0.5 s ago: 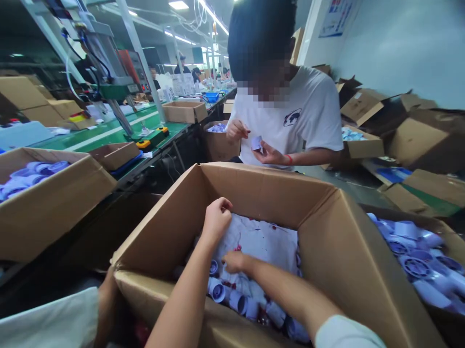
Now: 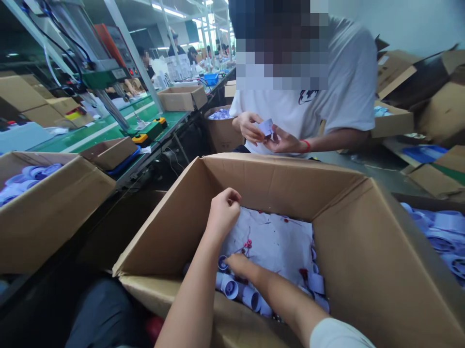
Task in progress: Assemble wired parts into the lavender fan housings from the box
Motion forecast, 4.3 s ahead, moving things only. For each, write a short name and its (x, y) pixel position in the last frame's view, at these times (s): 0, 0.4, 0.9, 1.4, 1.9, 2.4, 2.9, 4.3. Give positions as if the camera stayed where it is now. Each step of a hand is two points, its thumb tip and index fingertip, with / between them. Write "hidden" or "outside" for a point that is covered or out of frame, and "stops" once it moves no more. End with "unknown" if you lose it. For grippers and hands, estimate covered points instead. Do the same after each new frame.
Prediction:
lavender fan housing: (230, 246) (236, 230) (261, 234) (267, 245) (259, 230) (271, 227) (258, 222) (279, 236)
small red wired motor: hidden hidden (283, 236) (283, 240) (264, 222) (296, 223) (307, 250) (279, 231)
left hand: (232, 206)/(240, 203) (246, 204)/(244, 203) (280, 243)/(269, 230) (292, 245)/(285, 242) (277, 225)/(272, 231) (284, 235)/(272, 215) (263, 228)/(255, 208) (280, 245)/(298, 224)

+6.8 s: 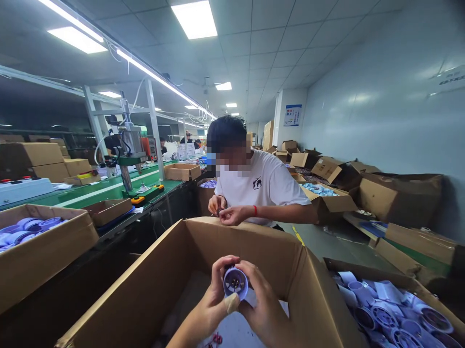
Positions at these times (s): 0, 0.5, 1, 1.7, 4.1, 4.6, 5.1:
left hand: (232, 296)/(232, 260) (237, 277)/(231, 258) (241, 280)/(233, 268) (249, 282)/(233, 265) outside unknown
right hand: (235, 294)/(232, 267) (244, 290)/(232, 270) (247, 289)/(230, 270) (239, 294)/(232, 268) outside/(282, 346) (277, 343)/(281, 339) (277, 317)/(276, 320)

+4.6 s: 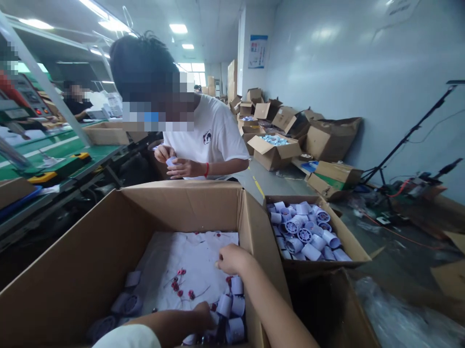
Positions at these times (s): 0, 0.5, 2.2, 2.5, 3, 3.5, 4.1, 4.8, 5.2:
lavender fan housing: hidden hidden (146, 219) (165, 226) (164, 222) (172, 228) (176, 231) (187, 244) (193, 247)
small red wired motor: hidden hidden (201, 230) (195, 240) (196, 241) (188, 248) (190, 248) (190, 246) hidden
right hand: (216, 269)/(221, 265) (217, 252)/(218, 254) (198, 232)/(200, 227) (189, 246)/(193, 237) (191, 246)/(189, 239) (187, 249)/(180, 246) (192, 252)/(180, 247) (196, 245)/(185, 243) (203, 244)/(196, 241)

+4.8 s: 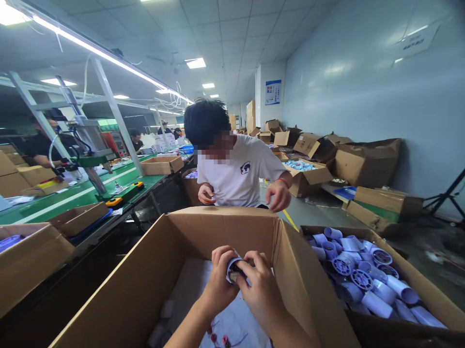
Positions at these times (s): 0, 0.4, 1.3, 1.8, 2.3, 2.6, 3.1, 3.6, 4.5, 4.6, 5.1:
lavender fan housing: (234, 270) (240, 273) (237, 271) (232, 260) (240, 266) (241, 263) (239, 269) (241, 274) (244, 274) (244, 275) (243, 277)
small red wired motor: (236, 272) hidden hidden (231, 260) hidden hidden hidden hidden hidden hidden hidden
left hand: (234, 271)/(238, 258) (239, 274)/(243, 260) (233, 274)/(244, 264) (238, 276)/(230, 248) (244, 269)/(241, 248) (244, 269)/(239, 247) (240, 277)/(242, 252) (241, 280)/(245, 258) (247, 284)/(245, 259) (245, 285)/(246, 260) (241, 286)/(245, 267)
right hand: (241, 272)/(232, 269) (248, 272)/(242, 267) (242, 275)/(236, 264) (239, 279)/(234, 249) (243, 273)/(238, 255) (246, 271)/(238, 253) (243, 271)/(237, 255) (245, 274)/(238, 259) (246, 276)/(241, 261) stops

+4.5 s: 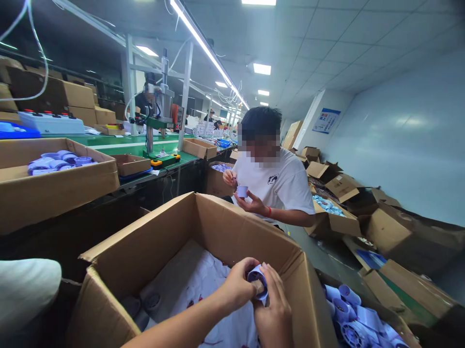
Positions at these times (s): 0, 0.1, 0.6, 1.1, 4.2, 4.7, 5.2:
lavender fan housing: (258, 282) (257, 284) (254, 285) (259, 273) hidden hidden hidden
small red wired motor: hidden hidden hidden hidden outside outside (250, 298)
left hand: (259, 294)/(262, 270) (256, 293)/(262, 271) (251, 292)/(259, 276) (266, 266)/(264, 268) (205, 305)/(202, 300) (247, 291)/(235, 297) (250, 303)/(246, 308)
right hand: (260, 286)/(259, 269) (259, 286)/(259, 269) (251, 286)/(254, 270) (253, 278)/(260, 260) outside (262, 330)/(256, 305) (249, 305)/(244, 293)

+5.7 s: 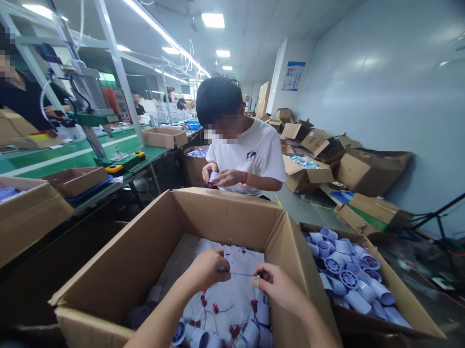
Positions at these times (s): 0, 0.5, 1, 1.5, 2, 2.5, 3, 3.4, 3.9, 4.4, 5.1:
lavender fan housing: (227, 266) (225, 258) (223, 250) (223, 249) (225, 252) (232, 258) (235, 264) (239, 269) (242, 274) (242, 282) (243, 289)
small red wired motor: (258, 276) (257, 272) (267, 269) (263, 276) (255, 283) (251, 278) (249, 274) (244, 273) (241, 273) hidden hidden
left hand: (228, 277)/(228, 279) (235, 274)/(233, 275) (229, 265)/(229, 236) (234, 261)/(227, 240) (223, 244)/(228, 235) (231, 245)/(235, 245) (232, 247)/(235, 247) (236, 250)/(239, 247) (243, 254)/(247, 262) (245, 259)/(248, 274) (251, 270)/(244, 280)
right hand: (253, 281)/(253, 280) (256, 272)/(258, 273) (264, 271)/(263, 266) (259, 284)/(259, 275) (249, 290)/(249, 280) (245, 284)/(245, 277) (244, 278)/(246, 269) (250, 279)/(241, 272) (249, 279)/(238, 274) (254, 285)/(240, 282) (249, 287)/(239, 281)

